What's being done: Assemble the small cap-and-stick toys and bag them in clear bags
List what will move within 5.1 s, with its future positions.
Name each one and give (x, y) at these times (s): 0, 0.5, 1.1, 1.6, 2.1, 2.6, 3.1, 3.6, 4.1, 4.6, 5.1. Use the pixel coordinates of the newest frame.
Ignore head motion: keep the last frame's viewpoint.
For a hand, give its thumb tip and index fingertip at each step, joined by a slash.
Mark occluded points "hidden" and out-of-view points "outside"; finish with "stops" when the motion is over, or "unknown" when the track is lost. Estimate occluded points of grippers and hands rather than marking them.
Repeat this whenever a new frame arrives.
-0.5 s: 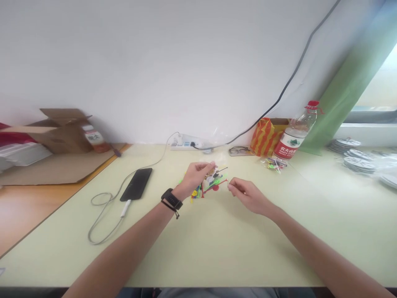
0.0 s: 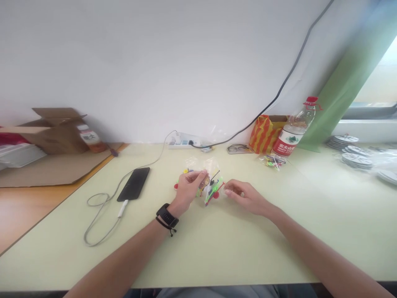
clear plastic bag of toys: (213, 187) (223, 201) (217, 200) (220, 200) (220, 208) (219, 206) (220, 204) (219, 205) (219, 203) (221, 202) (219, 208)
left hand: (207, 171)/(208, 179) (222, 185)/(222, 189) (217, 179)/(217, 182) (216, 181)/(215, 181) (215, 183)/(212, 184) (213, 182)/(210, 183) (208, 181)/(209, 180) (212, 181)/(208, 182) (211, 178)/(207, 178) (211, 181)/(210, 177) (218, 186)/(217, 188)
right hand: (227, 190)/(230, 197) (227, 190)/(225, 182) (230, 192)/(231, 194) (232, 183)/(231, 187) (230, 187)/(228, 183) (231, 186)/(229, 183) (235, 183)/(231, 183) (241, 180)/(232, 177) (234, 183)/(230, 180) (237, 177)/(231, 178) (229, 186)/(227, 188)

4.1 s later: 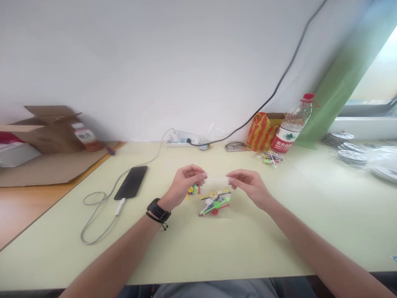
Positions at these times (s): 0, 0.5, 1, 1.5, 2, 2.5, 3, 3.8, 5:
clear plastic bag of toys: (215, 200) (218, 200) (216, 206) (217, 204) (218, 215) (217, 211) (216, 207) (217, 203) (215, 202)
left hand: (207, 176)/(204, 175) (207, 178)/(206, 175) (215, 183)/(214, 186) (213, 181)/(214, 185) (219, 189)/(219, 190) (216, 189)/(216, 188) (212, 185)/(214, 184) (213, 185)/(213, 182) (210, 182)/(210, 184)
right hand: (230, 180)/(226, 178) (233, 175)/(228, 176) (225, 183)/(224, 186) (227, 183)/(225, 182) (222, 188)/(220, 191) (223, 188)/(223, 189) (226, 186)/(222, 185) (227, 184)/(222, 179) (227, 183)/(227, 187)

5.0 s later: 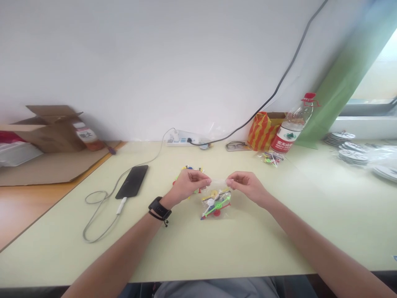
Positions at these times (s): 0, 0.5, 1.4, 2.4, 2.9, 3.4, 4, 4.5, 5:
clear plastic bag of toys: (216, 201) (218, 196) (221, 203) (215, 197) (216, 195) (215, 198) (221, 202) (223, 204) (252, 190)
left hand: (212, 182)/(211, 183) (210, 182)/(209, 180) (215, 186)/(215, 184) (213, 183)/(213, 185) (210, 181)/(211, 181) (214, 185)/(214, 187) (216, 187)/(215, 190) (216, 192)/(210, 193) (200, 182)/(197, 186)
right hand: (228, 182)/(228, 186) (229, 180)/(226, 178) (224, 186)/(223, 190) (225, 184)/(223, 184) (230, 182)/(224, 181) (225, 186)/(221, 179) (226, 188)/(228, 193) (231, 192)/(228, 195) unknown

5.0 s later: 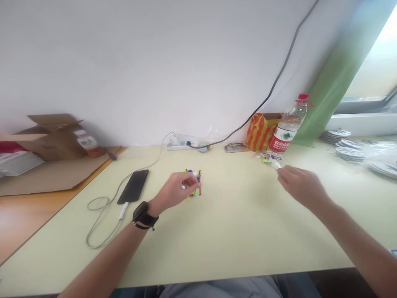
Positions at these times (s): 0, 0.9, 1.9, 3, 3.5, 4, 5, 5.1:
clear plastic bag of toys: (250, 191) (283, 173) stops
left hand: (200, 185)/(196, 189) (196, 190)/(197, 177) (184, 181)/(187, 169) (184, 180)/(187, 177) (184, 181)/(188, 174) (189, 194)/(189, 174) (193, 194)/(194, 184) (193, 195)/(195, 186)

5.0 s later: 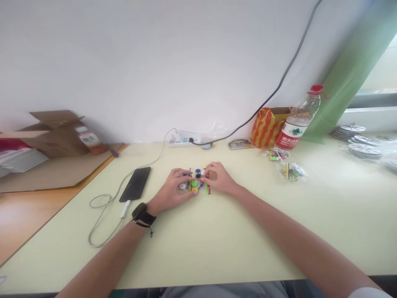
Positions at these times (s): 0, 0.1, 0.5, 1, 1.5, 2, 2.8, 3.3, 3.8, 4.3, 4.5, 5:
red plastic stick: (209, 185) (209, 184) hidden hidden hidden hidden (217, 186) (218, 185) (218, 185) (220, 184) stops
yellow plastic cap: (195, 190) (195, 189) (195, 189) (198, 187) (201, 185) stops
left hand: (196, 192)/(198, 181) (197, 192)/(199, 183) (197, 193)/(199, 183) (199, 191)/(198, 182) (198, 187)/(199, 180) (196, 189)/(198, 175) (195, 187)/(197, 183) (196, 189)/(199, 183) (200, 199)/(202, 200) (205, 207)/(210, 196) (204, 203)/(209, 190) (200, 198)/(207, 184)
right hand: (202, 179)/(205, 178) (202, 182)/(204, 180) (199, 185)/(202, 176) (206, 184)/(201, 179) (205, 182)/(203, 174) (205, 181)/(201, 172) (213, 181)/(209, 181) (214, 178)/(212, 179) (210, 176)/(207, 177) (215, 172)/(211, 169) (218, 171)/(215, 170) (215, 173)/(212, 171)

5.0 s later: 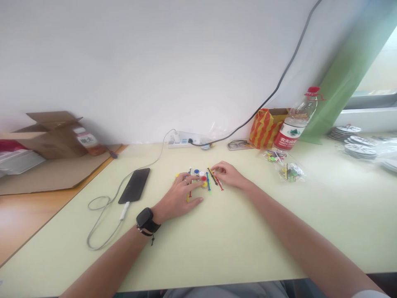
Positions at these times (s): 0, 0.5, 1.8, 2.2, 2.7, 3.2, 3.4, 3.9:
yellow plastic cap: (204, 185) (204, 185) (196, 185) (195, 184) (194, 184) (194, 183) (193, 182) hidden
left hand: (200, 199)/(207, 185) (201, 198)/(207, 186) (196, 186)/(197, 184) (195, 185)/(197, 184) (195, 186)/(197, 184) (195, 185)/(196, 184) (194, 184)/(196, 184) (191, 174)/(194, 176)
right hand: (215, 174)/(211, 172) (214, 173)/(212, 174) (217, 169)/(214, 164) (209, 173)/(204, 172) (206, 177)/(204, 176) (205, 177)/(202, 175) stops

